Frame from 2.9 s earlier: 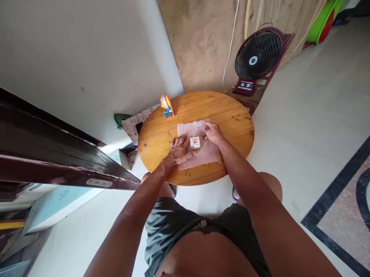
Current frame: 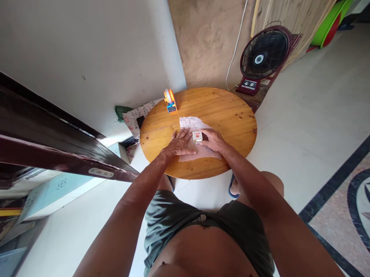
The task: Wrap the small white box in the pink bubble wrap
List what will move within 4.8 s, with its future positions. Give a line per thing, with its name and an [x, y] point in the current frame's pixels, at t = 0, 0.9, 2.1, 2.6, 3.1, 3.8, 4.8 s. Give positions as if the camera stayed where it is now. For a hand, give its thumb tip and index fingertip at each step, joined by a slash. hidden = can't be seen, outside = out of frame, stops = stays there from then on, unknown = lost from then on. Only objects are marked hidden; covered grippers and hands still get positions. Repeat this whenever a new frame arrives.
right hand: [201, 143]/[196, 131] [201, 143]/[197, 130] [206, 153]/[199, 144] [205, 143]/[199, 141] [204, 135]/[204, 139] [206, 131]/[208, 136] [207, 133]/[206, 132]

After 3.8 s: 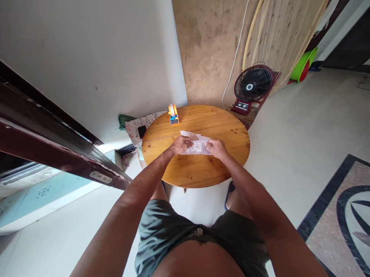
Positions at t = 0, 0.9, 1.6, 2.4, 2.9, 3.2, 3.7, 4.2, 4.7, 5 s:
left hand: [194, 145]/[193, 146] [199, 156]/[200, 150] [200, 162]/[201, 148] [171, 138]/[173, 140] [193, 157]/[193, 151] [193, 161]/[194, 151] [192, 155]/[194, 155] [194, 144]/[191, 147] [193, 143]/[191, 144] [200, 160]/[204, 150]
right hand: [206, 143]/[207, 147] [206, 144]/[205, 143] [207, 143]/[207, 143] [201, 154]/[200, 151] [199, 153]/[197, 146] [200, 153]/[197, 146] [203, 149]/[203, 143] [203, 147]/[203, 147] [204, 144]/[202, 143] [203, 143]/[203, 144]

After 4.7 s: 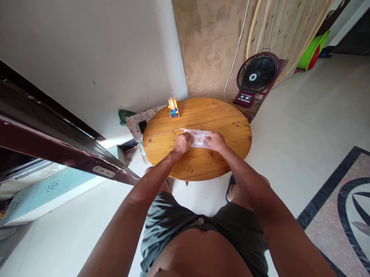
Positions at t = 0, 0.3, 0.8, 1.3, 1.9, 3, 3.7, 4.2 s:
left hand: [193, 137]/[191, 138] [200, 154]/[205, 144] [202, 152]/[205, 140] [203, 149]/[206, 143] [202, 150]/[206, 142] [202, 151]/[206, 144] [202, 150]/[205, 142] [200, 150]/[203, 139]
right hand: [204, 138]/[203, 137] [204, 137]/[203, 138] [205, 137]/[205, 135] [214, 136]/[219, 130] [214, 137]/[217, 139] [207, 141]/[212, 140] [205, 137]/[207, 137] [203, 134]/[205, 135]

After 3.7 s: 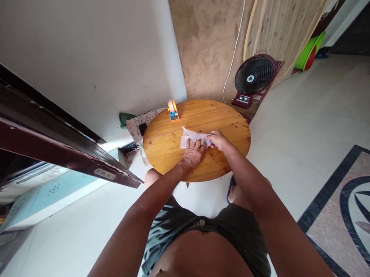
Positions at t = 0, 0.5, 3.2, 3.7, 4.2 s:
left hand: [202, 151]/[205, 143] [200, 151]/[203, 140] [194, 125]/[192, 117] [185, 146]/[176, 143] [193, 144]/[185, 141]
right hand: [205, 139]/[207, 138] [203, 136]/[204, 136] [196, 146]/[194, 140] stops

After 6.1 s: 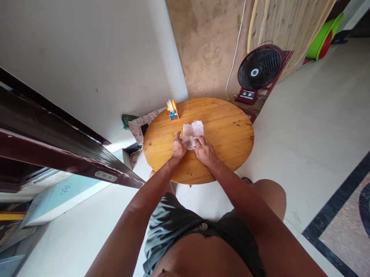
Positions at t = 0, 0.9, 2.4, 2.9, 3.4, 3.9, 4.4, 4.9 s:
left hand: [188, 141]/[182, 133] [190, 144]/[185, 136] [194, 139]/[197, 144] [196, 139]/[198, 144] [197, 140]/[199, 141] [202, 147]/[201, 140] stops
right hand: [194, 146]/[192, 140] [194, 147]/[192, 140] [197, 146]/[194, 144] [197, 146]/[194, 143] [198, 146]/[196, 145] [202, 139]/[198, 134] [191, 132]/[196, 135] [195, 131]/[197, 130]

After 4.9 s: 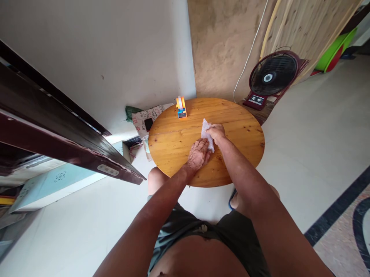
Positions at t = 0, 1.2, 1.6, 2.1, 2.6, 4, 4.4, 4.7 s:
pink bubble wrap sheet: [208, 135] [208, 136] [208, 136] [207, 138] [207, 138] [207, 141] [208, 145] [207, 146]
right hand: [204, 132]/[206, 131] [205, 132]/[207, 130] [205, 130]/[209, 129] [205, 132]/[210, 120] [204, 132]/[205, 120] [207, 136]/[205, 127] [210, 143]/[206, 138] [213, 148]/[205, 145]

